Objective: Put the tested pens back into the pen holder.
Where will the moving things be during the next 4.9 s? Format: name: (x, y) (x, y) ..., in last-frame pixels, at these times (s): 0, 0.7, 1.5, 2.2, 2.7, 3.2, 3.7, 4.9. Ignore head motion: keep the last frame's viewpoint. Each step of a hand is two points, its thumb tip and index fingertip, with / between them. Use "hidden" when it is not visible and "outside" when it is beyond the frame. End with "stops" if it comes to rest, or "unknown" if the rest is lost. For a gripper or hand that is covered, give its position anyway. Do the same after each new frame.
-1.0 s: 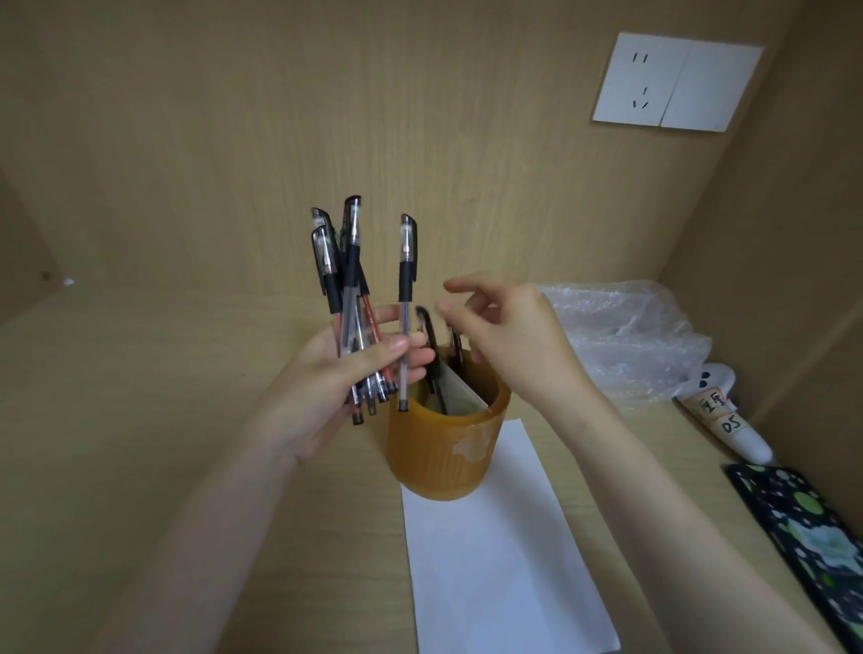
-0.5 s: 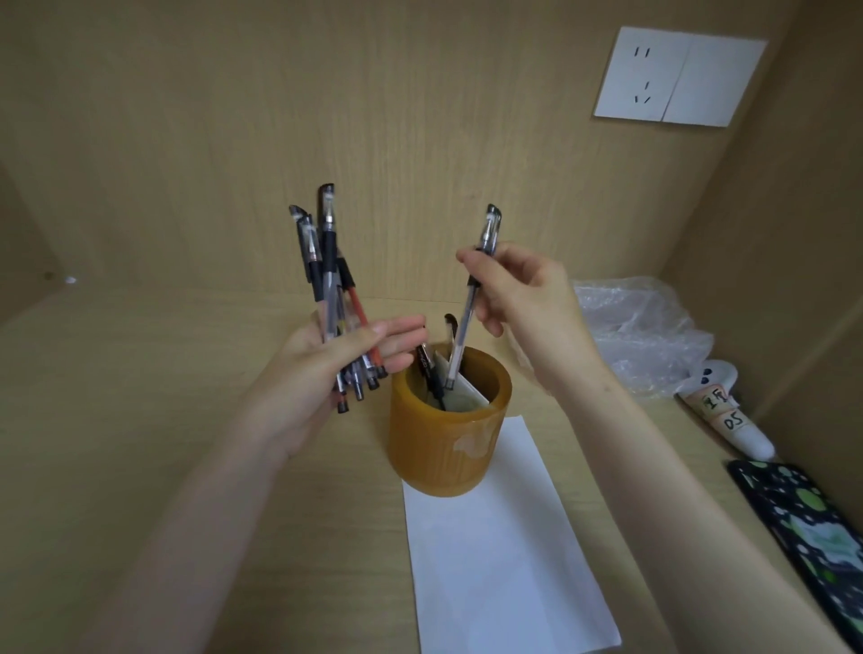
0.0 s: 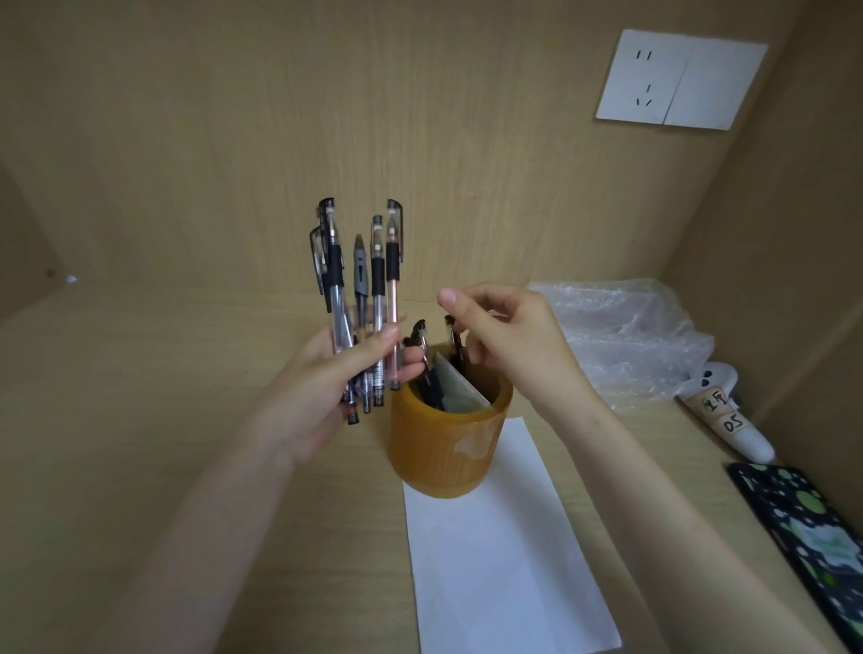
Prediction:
red-ink gel pen: (394, 294) (498, 315) (461, 347) stops
black gel pen: (379, 310) (390, 319) (459, 297) (416, 365) hidden hidden hidden hidden
grey pen: (361, 317) (373, 329) (348, 329) (383, 317) (468, 288) (433, 351) hidden hidden
black gel pen: hidden hidden hidden (341, 303) (352, 311) (359, 313) (412, 313) (435, 353)
red-ink gel pen: hidden hidden hidden hidden (328, 336) (332, 337) (378, 341) (390, 325)
black gel pen: hidden hidden hidden hidden (324, 323) (330, 325) (371, 327) (372, 326)
left hand: (401, 332)/(409, 311) (406, 337)/(422, 316) (384, 333)/(399, 307) (382, 322)/(393, 323) (374, 326)/(410, 315) (381, 327)/(414, 314) (417, 337)/(448, 364) (424, 344)/(424, 377)
right hand: (440, 289)/(442, 306) (489, 301)/(483, 315) (471, 257)/(458, 278) (432, 284)/(433, 297) (476, 248)/(458, 263) (412, 331)/(431, 322) (410, 281)/(404, 308) (398, 278)/(389, 296)

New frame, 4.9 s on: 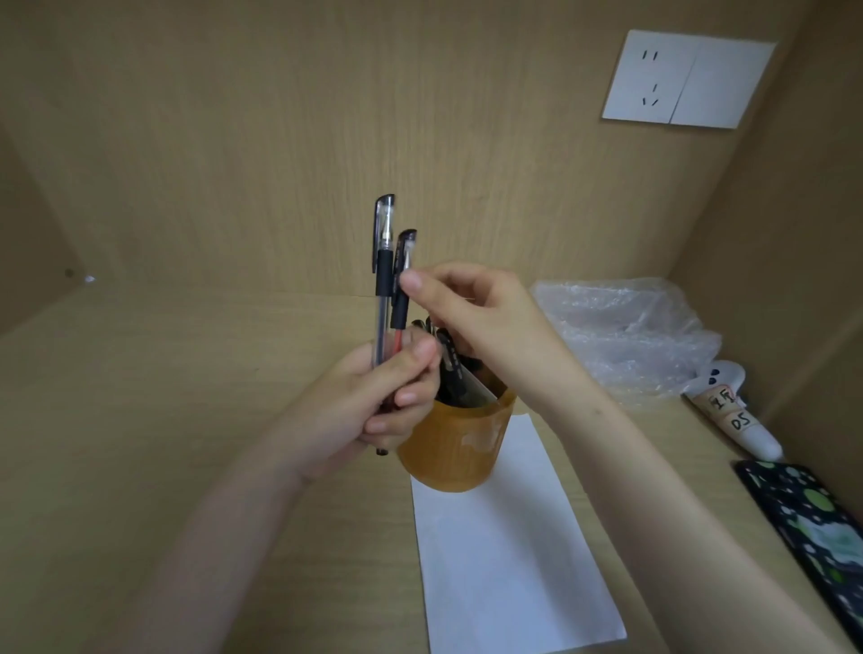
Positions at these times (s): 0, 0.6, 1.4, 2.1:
red-ink gel pen: (399, 321) (525, 300) (479, 332) (479, 332)
black gel pen: (382, 321) (371, 310) (493, 290) (443, 342)
left hand: (433, 338)/(432, 371) (427, 347)/(419, 372) (434, 385)/(408, 369) (470, 447)/(419, 343)
right hand: (407, 275)/(399, 292) (534, 261)/(527, 282) (483, 253)/(478, 277) (454, 449)/(466, 343)

